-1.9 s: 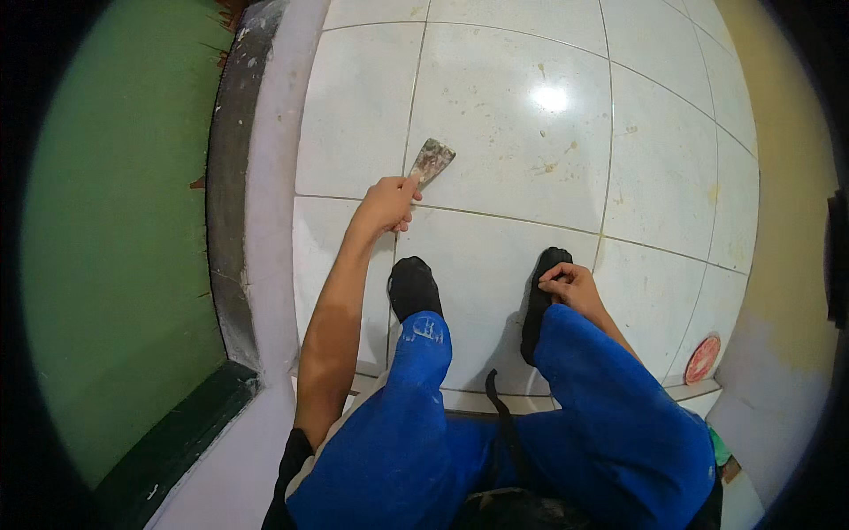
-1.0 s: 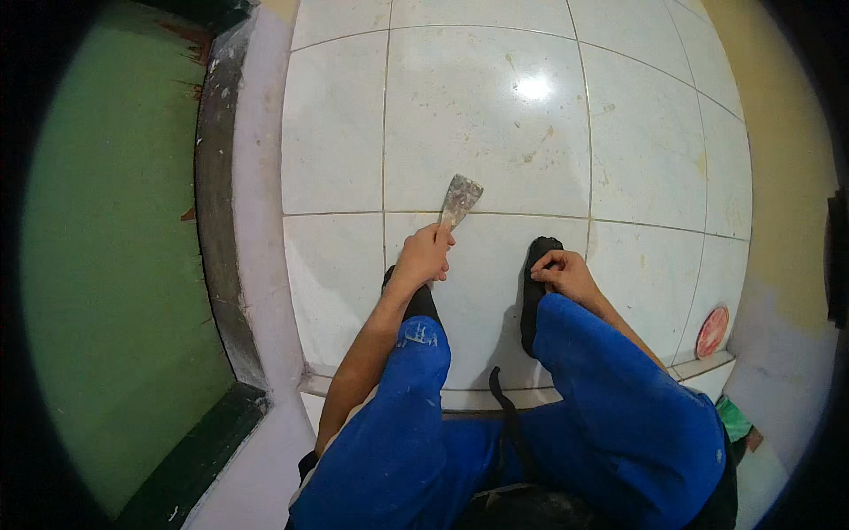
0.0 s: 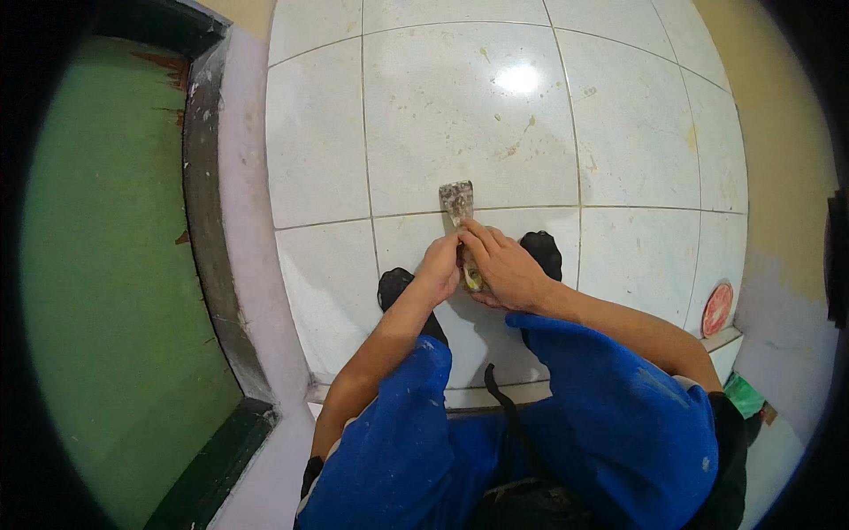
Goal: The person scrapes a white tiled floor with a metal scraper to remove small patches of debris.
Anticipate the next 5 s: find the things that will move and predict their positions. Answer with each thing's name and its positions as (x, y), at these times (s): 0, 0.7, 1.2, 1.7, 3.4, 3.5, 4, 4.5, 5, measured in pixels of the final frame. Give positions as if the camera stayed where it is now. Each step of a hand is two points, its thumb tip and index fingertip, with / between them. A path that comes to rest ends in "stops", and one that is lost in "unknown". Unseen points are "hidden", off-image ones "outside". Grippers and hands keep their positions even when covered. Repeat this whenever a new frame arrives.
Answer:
worn metal scraper: (460, 221) (451, 207) (458, 208) (451, 180) (461, 202) (461, 198) (453, 166) (448, 181) (453, 150)
left hand: (457, 229)/(473, 231) (438, 215)/(435, 206) (455, 264)/(454, 247) (454, 260)/(450, 250) (451, 261)/(451, 253) (451, 261)/(450, 252) (451, 259)/(449, 250) (451, 260)/(448, 252) (499, 295)/(509, 278)
right hand: (478, 287)/(466, 233) (460, 246)/(457, 218) (459, 247)/(467, 221) (449, 234)/(453, 208) (467, 252)/(466, 223) (467, 241)/(466, 213) (461, 219)/(460, 191) (452, 231)/(457, 199) (462, 203)/(459, 174)

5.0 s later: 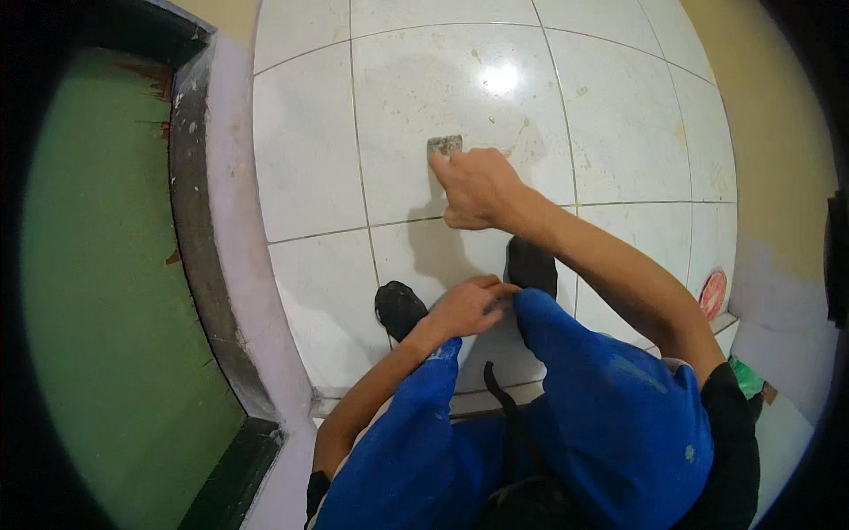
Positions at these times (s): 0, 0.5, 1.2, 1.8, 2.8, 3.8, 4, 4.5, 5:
worn metal scraper: (450, 156) (451, 221) (493, 210) (483, 215) (528, 213) (549, 192) (548, 185) (544, 194) (542, 169)
left hand: (500, 300)/(509, 281) (512, 325)/(517, 312) (507, 326)/(517, 311) (501, 328)/(512, 308) (421, 270)/(423, 264) (453, 269)/(458, 265) stops
right hand: (461, 209)/(457, 180) (460, 265)/(461, 241) (490, 258)/(492, 236) (487, 265)/(482, 225) (540, 252)/(533, 222) (555, 238)/(548, 203) (559, 239)/(550, 204) (565, 237)/(548, 198) (559, 229)/(551, 199)

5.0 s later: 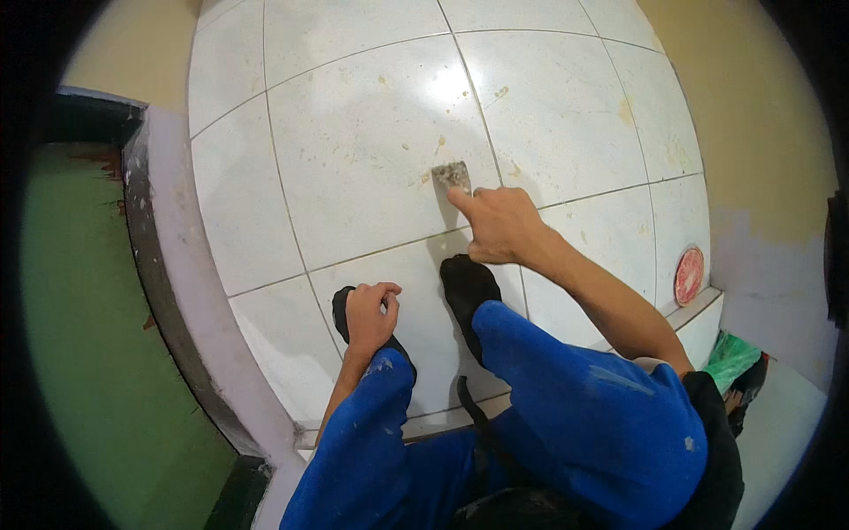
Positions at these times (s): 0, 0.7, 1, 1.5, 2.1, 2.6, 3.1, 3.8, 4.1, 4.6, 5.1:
worn metal scraper: (458, 189) (448, 197) (438, 217) (426, 208) (418, 205) (413, 225) (403, 229) (406, 219) (408, 231) (426, 194) (421, 223)
right hand: (485, 248)/(472, 219) (475, 252)/(459, 217) (470, 265)/(444, 230) (460, 263)/(436, 231) (440, 261)/(429, 229) (429, 267)/(419, 235) (396, 284)/(398, 251) (398, 269)/(401, 239) (410, 273)/(411, 240) (433, 254)/(425, 220) (437, 273)/(425, 237)

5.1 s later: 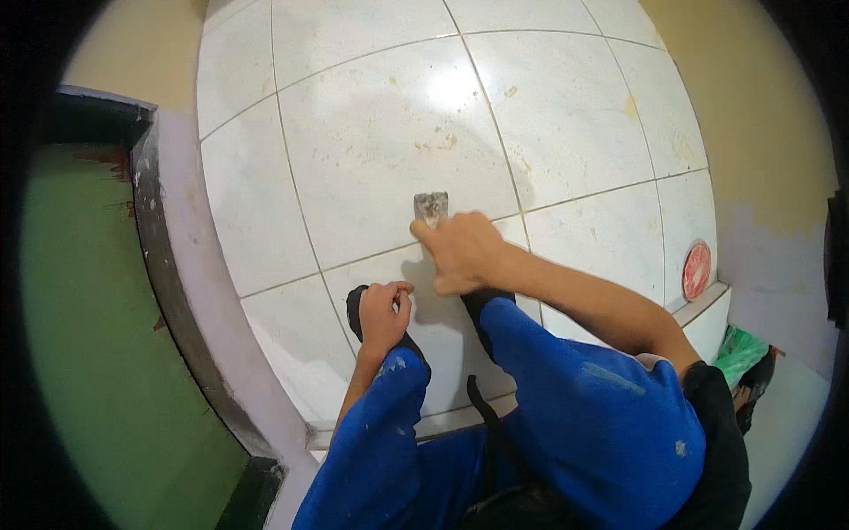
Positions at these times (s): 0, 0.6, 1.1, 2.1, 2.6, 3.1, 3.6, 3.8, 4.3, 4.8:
worn metal scraper: (434, 220) (442, 181) (451, 185) (450, 227) (461, 194) (474, 172) (447, 223) (457, 190) (458, 217) (492, 203)
right hand: (451, 269)/(438, 234) (457, 232)/(446, 198) (467, 239)/(459, 207) (471, 277)/(456, 244) (464, 246)/(465, 214) (473, 238)/(466, 200) (461, 268)/(456, 237) (465, 248)/(460, 215) (469, 265)/(462, 230) (515, 243)/(504, 211)

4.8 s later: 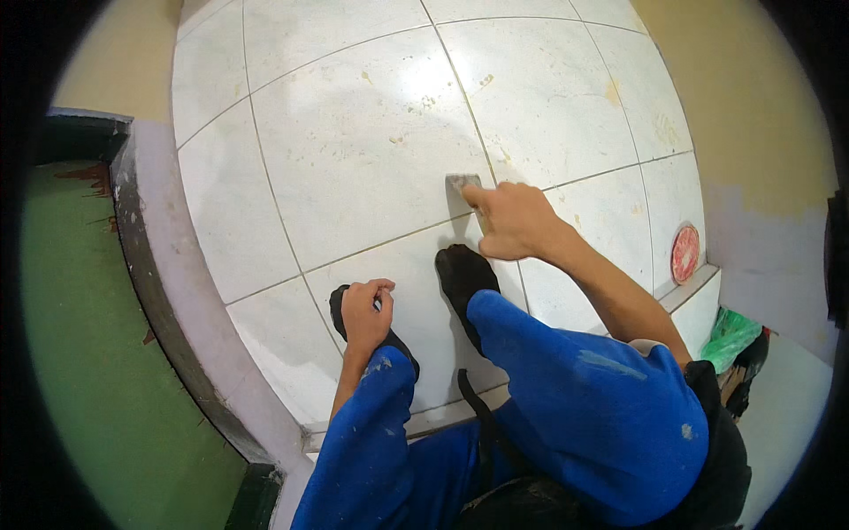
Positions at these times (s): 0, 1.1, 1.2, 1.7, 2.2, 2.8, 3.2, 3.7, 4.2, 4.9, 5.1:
worn metal scraper: (470, 193) (470, 195) (478, 155) (470, 164) (481, 196) (502, 159) (501, 170) (494, 184) (502, 194) (504, 203) (510, 182)
right hand: (496, 234)/(483, 201) (495, 236)/(477, 202) (495, 213)/(478, 177) (497, 217)/(473, 179) (502, 241)/(482, 202) (520, 212)/(509, 178) (522, 201)/(515, 178) (495, 230)/(491, 194) (517, 247)/(507, 206) (524, 238)/(513, 203) (519, 235)/(513, 200)

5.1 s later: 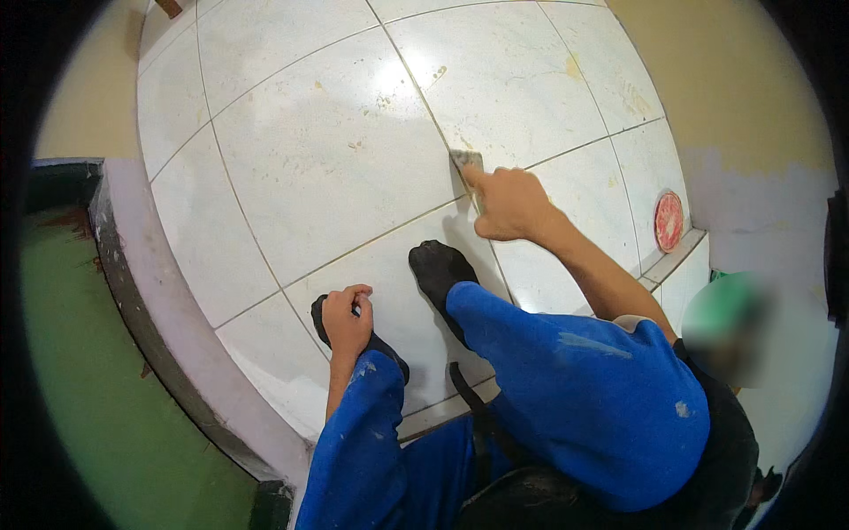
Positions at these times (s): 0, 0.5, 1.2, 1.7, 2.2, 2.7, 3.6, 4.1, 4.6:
worn metal scraper: (474, 172) (472, 187) (470, 176) (464, 175) (469, 154) (462, 169) (467, 138) (469, 153) (469, 160)
right hand: (488, 225)/(480, 190) (497, 231)/(482, 192) (491, 226)/(479, 190) (482, 227)/(469, 189) (479, 202)/(473, 168) (492, 212)/(475, 177) (488, 179)/(474, 153) (502, 197)/(482, 166) (491, 171)/(478, 156)

